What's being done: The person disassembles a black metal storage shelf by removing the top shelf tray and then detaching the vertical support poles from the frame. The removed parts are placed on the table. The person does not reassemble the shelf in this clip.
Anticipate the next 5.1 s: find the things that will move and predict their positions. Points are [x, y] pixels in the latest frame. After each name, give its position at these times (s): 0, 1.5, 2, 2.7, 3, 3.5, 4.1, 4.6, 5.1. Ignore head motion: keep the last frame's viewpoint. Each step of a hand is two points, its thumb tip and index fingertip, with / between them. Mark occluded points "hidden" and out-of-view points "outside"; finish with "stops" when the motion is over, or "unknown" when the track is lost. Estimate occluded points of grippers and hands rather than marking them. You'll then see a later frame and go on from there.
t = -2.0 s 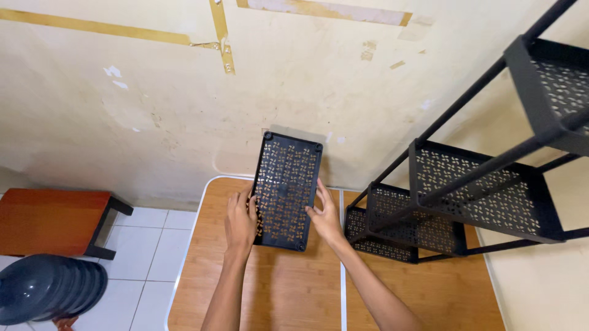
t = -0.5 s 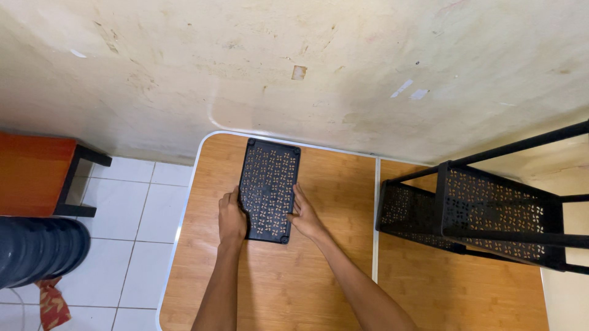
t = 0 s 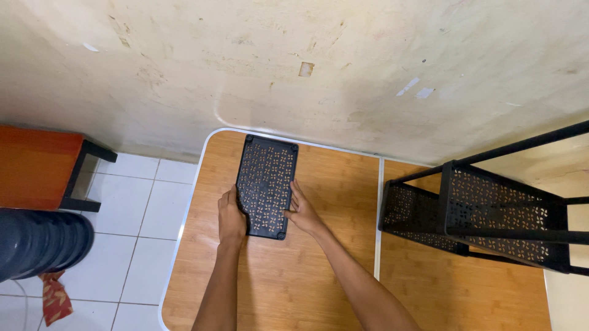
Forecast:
black perforated shelf tray: [266, 187] [346, 279] stops

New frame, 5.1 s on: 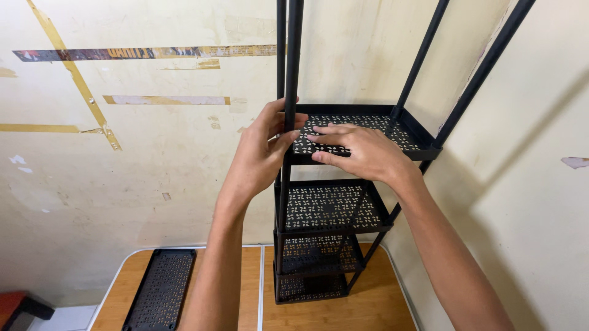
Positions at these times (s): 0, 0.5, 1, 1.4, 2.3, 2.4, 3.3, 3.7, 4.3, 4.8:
black support pole: [293, 70] [291, 69] [289, 66] [289, 69] [289, 78] [290, 78] [289, 82] [294, 75] [293, 72] [291, 70]
left hand: [297, 130]/[294, 100] [295, 132]/[292, 103] [291, 136]/[289, 103] [290, 137]/[287, 104] [289, 143]/[287, 111] [288, 142]/[289, 111] [295, 137]/[291, 111] [298, 134]/[289, 110] [304, 133]/[292, 102] [299, 134]/[297, 106]
right hand: [313, 162]/[315, 143] [315, 179]/[316, 138] [313, 160]/[321, 136] [308, 166]/[320, 136] [311, 170]/[318, 139] [328, 176]/[321, 141] [337, 152]/[330, 141] [338, 150]/[334, 147] [325, 170]/[324, 145] [327, 156]/[328, 138]

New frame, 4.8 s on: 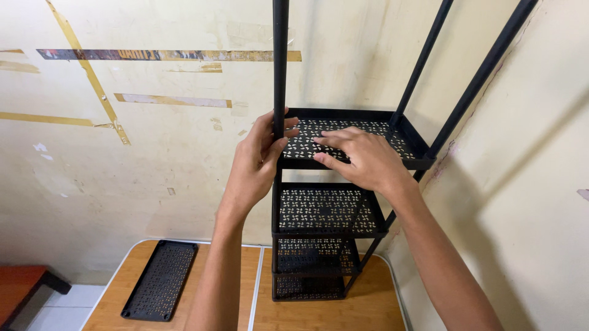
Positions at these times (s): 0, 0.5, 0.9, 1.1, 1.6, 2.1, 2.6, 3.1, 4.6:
black support pole: [280, 74] [281, 80] [281, 91] [283, 86] [280, 87] [279, 83] stops
right hand: [315, 160]/[320, 142] [314, 166]/[323, 144] [315, 168]/[321, 145] [316, 178]/[322, 145] [321, 177]/[319, 143] [324, 176]/[318, 143] [316, 158]/[323, 146] stops

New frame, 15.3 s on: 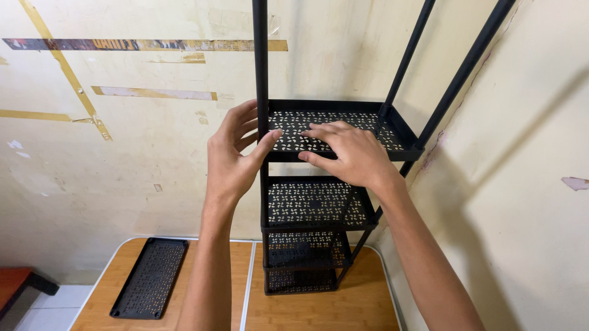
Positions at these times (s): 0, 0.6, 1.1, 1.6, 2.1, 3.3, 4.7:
black support pole: [261, 71] [260, 70] [258, 72] [260, 73] [258, 73] [258, 73] [261, 88]
left hand: [274, 130]/[260, 104] [274, 132]/[260, 107] [268, 130]/[262, 106] [263, 130]/[258, 105] [258, 133]/[254, 100] [264, 125]/[259, 103] [269, 130]/[256, 105]

